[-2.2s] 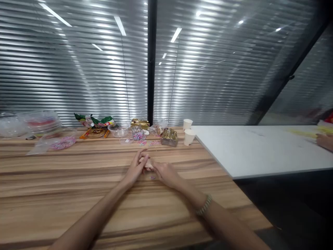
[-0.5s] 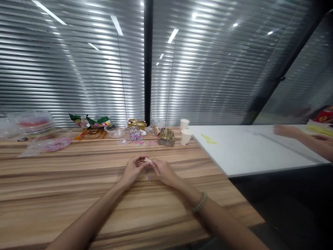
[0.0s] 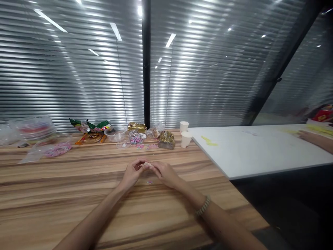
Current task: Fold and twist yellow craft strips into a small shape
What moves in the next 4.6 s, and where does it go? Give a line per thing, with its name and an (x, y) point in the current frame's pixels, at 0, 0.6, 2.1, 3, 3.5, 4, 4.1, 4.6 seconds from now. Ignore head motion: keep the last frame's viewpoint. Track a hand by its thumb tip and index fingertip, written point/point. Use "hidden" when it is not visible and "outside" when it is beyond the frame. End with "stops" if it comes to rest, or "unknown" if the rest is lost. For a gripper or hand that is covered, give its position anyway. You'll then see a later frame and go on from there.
cream strip bundle: (147, 165) (150, 164) hidden (88, 206) (90, 206) (139, 166) (153, 165) (168, 156)
yellow craft strip bundle: (209, 141) (209, 141) (209, 141) (209, 143) (209, 144) (167, 166) stops
right hand: (151, 169)/(146, 166) (152, 163)/(149, 161) (178, 153)/(178, 158) unknown

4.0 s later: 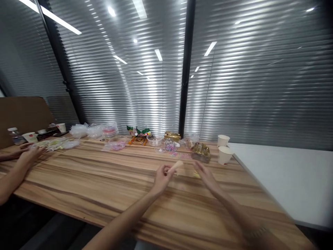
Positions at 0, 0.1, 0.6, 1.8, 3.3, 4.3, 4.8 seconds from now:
cream strip bundle: (175, 167) (187, 170) (206, 164) (189, 172) (182, 167) (185, 166) (179, 171)
left hand: (175, 170)/(173, 170) (188, 171)/(186, 171) (192, 162)/(193, 161) (184, 172)/(181, 174) (179, 168)/(181, 165) (185, 175)/(185, 180) (181, 170)/(179, 171)
right hand: (195, 165)/(192, 163) (193, 162)/(189, 162) (208, 159)/(203, 160) (183, 174)/(189, 180) (184, 168)/(183, 176) (187, 168)/(188, 169) (184, 174)/(181, 177)

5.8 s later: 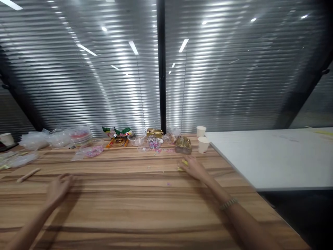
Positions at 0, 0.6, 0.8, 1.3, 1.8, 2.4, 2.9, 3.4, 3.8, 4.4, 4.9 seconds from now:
yellow craft strip bundle: (184, 164) (180, 163) (177, 161) (173, 169) (174, 169) (171, 172) (170, 174) (170, 167) stops
left hand: (86, 172)/(85, 176) (159, 167)/(159, 170) (169, 171)/(167, 171) (169, 171)/(168, 168) (170, 171)/(169, 170) (173, 173)/(172, 175) (171, 172)/(171, 173) (169, 170)/(168, 169) stops
right hand: (181, 165)/(182, 159) (183, 164)/(182, 164) (177, 162)/(176, 163) (171, 165)/(169, 169) (173, 164)/(169, 167) (169, 168)/(166, 173) (170, 168)/(165, 174) (170, 167)/(168, 171) (167, 171)/(166, 171) stops

